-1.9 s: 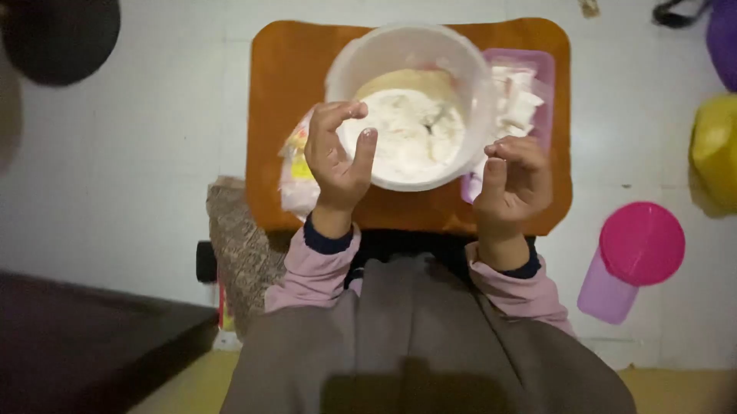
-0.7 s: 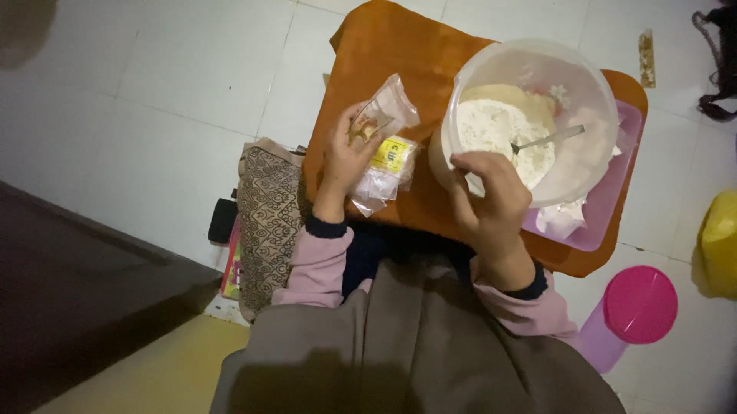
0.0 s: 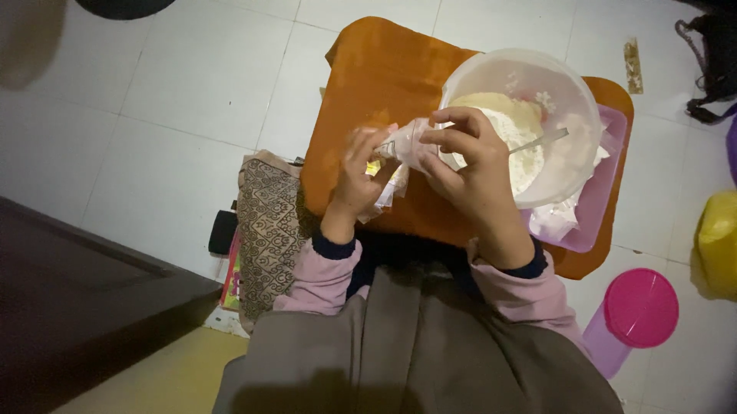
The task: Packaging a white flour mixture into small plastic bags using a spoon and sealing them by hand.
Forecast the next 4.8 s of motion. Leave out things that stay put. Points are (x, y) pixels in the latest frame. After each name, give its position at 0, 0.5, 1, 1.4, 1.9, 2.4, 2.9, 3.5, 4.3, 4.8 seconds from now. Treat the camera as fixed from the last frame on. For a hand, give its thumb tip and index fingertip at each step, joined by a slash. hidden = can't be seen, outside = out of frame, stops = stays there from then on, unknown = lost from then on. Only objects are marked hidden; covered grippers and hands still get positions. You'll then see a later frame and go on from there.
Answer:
pack of small plastic bags with red-orange label: (402, 145) (408, 151) (412, 154) (406, 153) (408, 154) (399, 140) (393, 131) (421, 146) stops
single small clear plastic bag: hidden hidden hidden (434, 138) (444, 144) (490, 126) (553, 134) (549, 129) (535, 118) (548, 127)
left hand: (404, 158)/(398, 126) (409, 166)/(405, 131) (405, 164)/(408, 137) (404, 160)/(409, 141) (405, 161)/(411, 145) (396, 147)/(397, 128) (385, 139)/(376, 114) (541, 142)/(548, 96) (535, 127)/(525, 94) (547, 133)/(552, 113)
right hand: (423, 152)/(422, 141) (432, 146)/(433, 150) (436, 145)/(446, 153) (452, 137)/(460, 132) (463, 130)/(467, 132) (532, 112)/(542, 117) (586, 121)/(592, 122) (555, 136)/(590, 103) (560, 127)/(563, 120) (543, 138)/(571, 116)

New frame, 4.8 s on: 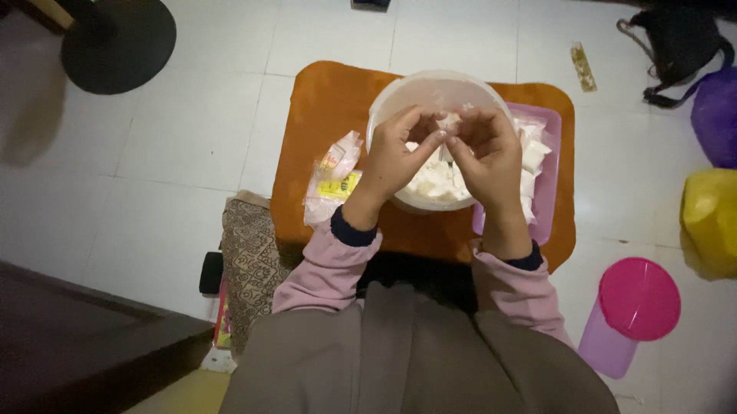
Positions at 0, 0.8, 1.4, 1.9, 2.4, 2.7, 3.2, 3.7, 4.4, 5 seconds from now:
single small clear plastic bag: (447, 127) (458, 130) (447, 130) (436, 138) (434, 126) (431, 129) (437, 127) (445, 131) (445, 131) (444, 125)
left hand: (446, 132)/(446, 114) (446, 145)/(443, 125) (439, 144)/(434, 125) (424, 146)/(409, 135) (435, 146)/(420, 134) (431, 148)/(416, 143) (432, 138)/(422, 126) (445, 143)/(442, 128) (451, 152)/(441, 117) (419, 119)/(411, 116)
right hand: (447, 136)/(463, 114) (442, 147)/(477, 134) (450, 143)/(475, 137) (456, 135)/(446, 147) (447, 140)/(460, 138) (452, 133)/(451, 144) (446, 144)/(448, 143) (454, 144)/(454, 148) (463, 136)/(453, 148) (473, 135)/(455, 144)

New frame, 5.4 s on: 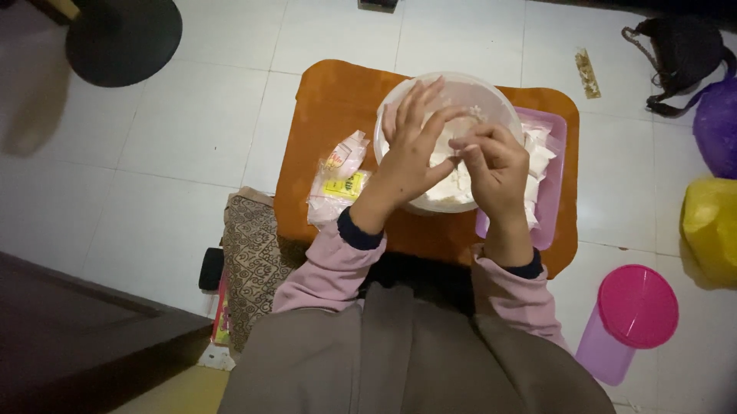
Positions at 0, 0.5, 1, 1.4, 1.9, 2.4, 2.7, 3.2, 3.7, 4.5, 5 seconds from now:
single small clear plastic bag: (459, 129) (458, 132) (452, 135) (450, 138) (431, 125) (432, 125) (432, 124) (434, 125) (451, 147) (454, 146) (446, 143)
long metal spoon: (466, 155) (466, 155) (466, 155) (466, 155) (466, 155) (466, 154) (469, 149) (488, 138) (559, 133) (530, 126) (490, 147)
left hand: (466, 153)/(468, 116) (462, 159)/(466, 118) (468, 149)/(458, 113) (466, 150)/(455, 120) (448, 136)/(424, 105) (447, 137)/(424, 108) (448, 136)/(425, 104) (448, 138)/(427, 106) (468, 162)/(458, 131) (467, 163)/(456, 133) (467, 156)/(456, 122)
right hand: (468, 143)/(453, 141) (467, 152)/(451, 146) (475, 149)/(459, 139) (478, 148)/(463, 131) (510, 140)/(516, 122) (459, 159)/(463, 152) (478, 135)/(473, 147) (519, 123)/(510, 137) (631, 127)/(613, 136) (598, 117)/(579, 126) (516, 173)/(504, 163)

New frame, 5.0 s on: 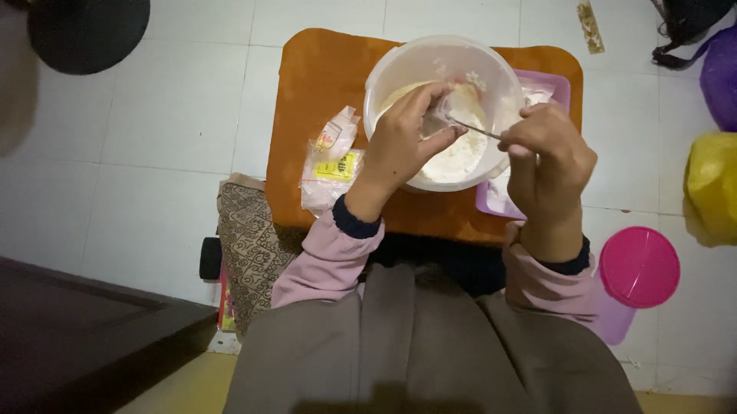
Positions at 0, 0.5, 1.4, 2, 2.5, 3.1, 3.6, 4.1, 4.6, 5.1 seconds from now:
single small clear plastic bag: (439, 117) (437, 113) (425, 98) (423, 98) (427, 97) (427, 97) (432, 104) stops
long metal spoon: (486, 133) (506, 124) (498, 104) (459, 118) (464, 120) (509, 104) (565, 85) (552, 87) (504, 119) (495, 130)
left hand: (462, 130)/(448, 93) (460, 127)/(452, 94) (440, 110)/(425, 81) (440, 108)/(423, 78) (442, 109)/(426, 79) (443, 108)/(425, 79) (452, 114)/(432, 84) (456, 118)/(438, 89) (459, 121)/(443, 94) (452, 114)/(442, 92)
right hand: (515, 149)/(502, 138) (585, 134)/(560, 130) (541, 94)/(529, 98) (477, 103)/(470, 115) (497, 97)/(486, 112) (568, 92)/(548, 102) (667, 70)/(644, 85) (655, 69)/(626, 77) (557, 122)/(540, 124) (530, 169)/(528, 158)

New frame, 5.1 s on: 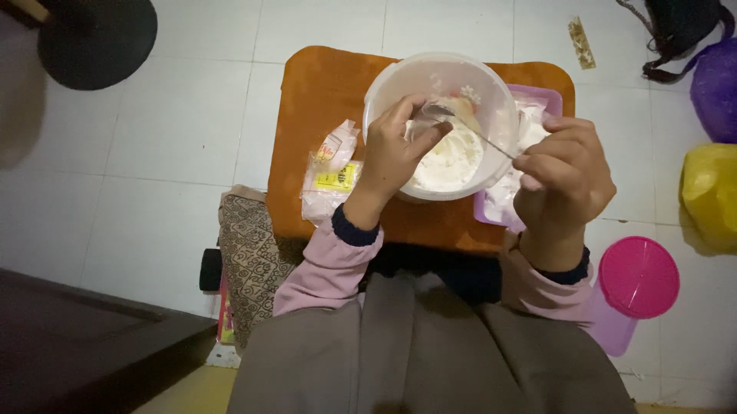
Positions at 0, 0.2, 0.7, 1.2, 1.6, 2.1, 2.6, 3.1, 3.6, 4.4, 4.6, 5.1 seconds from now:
single small clear plastic bag: (427, 118) (427, 117) (416, 109) (416, 107) (417, 108) (419, 108) (431, 116) (434, 121) (432, 121) (416, 109) stops
long metal spoon: (486, 140) (483, 140) (520, 106) (458, 123) (453, 125) (475, 114) (542, 96) (543, 102) (480, 136) (463, 121) (462, 125) (452, 134)
left hand: (447, 126)/(437, 106) (446, 125)/(436, 102) (421, 120)/(413, 91) (423, 119)/(414, 90) (426, 119)/(416, 90) (429, 121)/(416, 91) (448, 126)/(435, 107) (453, 132)/(438, 109) (452, 128)/(445, 107) (430, 114)/(420, 93) stops
right hand: (519, 177)/(518, 167) (520, 183)/(515, 167) (589, 93)/(577, 102) (475, 103)/(479, 109) (464, 110)/(468, 114) (516, 92)/(501, 106) (618, 83)/(596, 94) (637, 81)/(604, 94) (521, 155)/(513, 150) (488, 103)/(486, 113) (484, 103)/(482, 115) (468, 111)/(469, 118)

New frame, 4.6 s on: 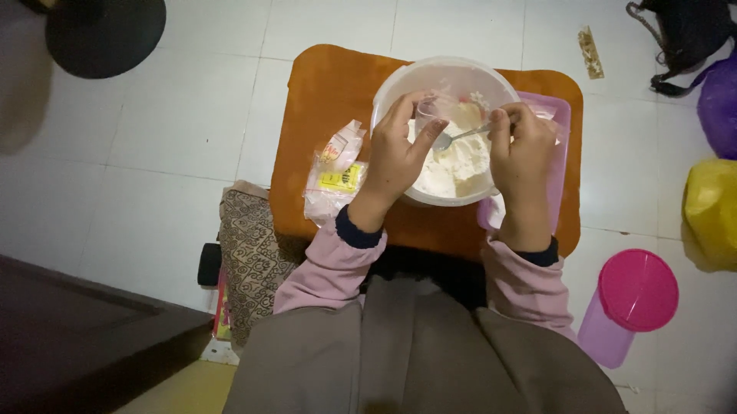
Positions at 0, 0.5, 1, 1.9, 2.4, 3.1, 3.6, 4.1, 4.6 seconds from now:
single small clear plastic bag: (432, 113) (432, 112) (427, 109) (435, 114) (449, 123) (448, 122) (442, 117) (429, 109) (434, 111)
long metal spoon: (473, 131) (463, 140) (486, 126) (561, 112) (555, 114) (487, 144) (527, 124) (514, 127) (462, 137)
left hand: (443, 118)/(433, 96) (444, 119)/(434, 98) (439, 116)/(426, 94) (448, 122)/(438, 96) (464, 138)/(461, 107) (467, 133)/(461, 109) (455, 127)/(449, 107) (436, 121)/(425, 92) (443, 121)/(429, 93)
right hand: (497, 110)/(494, 122) (480, 117)/(480, 125) (537, 110)/(518, 121) (655, 111)/(621, 121) (653, 101)/(625, 106) (505, 158)/(507, 154) (594, 149)/(583, 143) (556, 117)/(550, 122) (473, 125)/(471, 131)

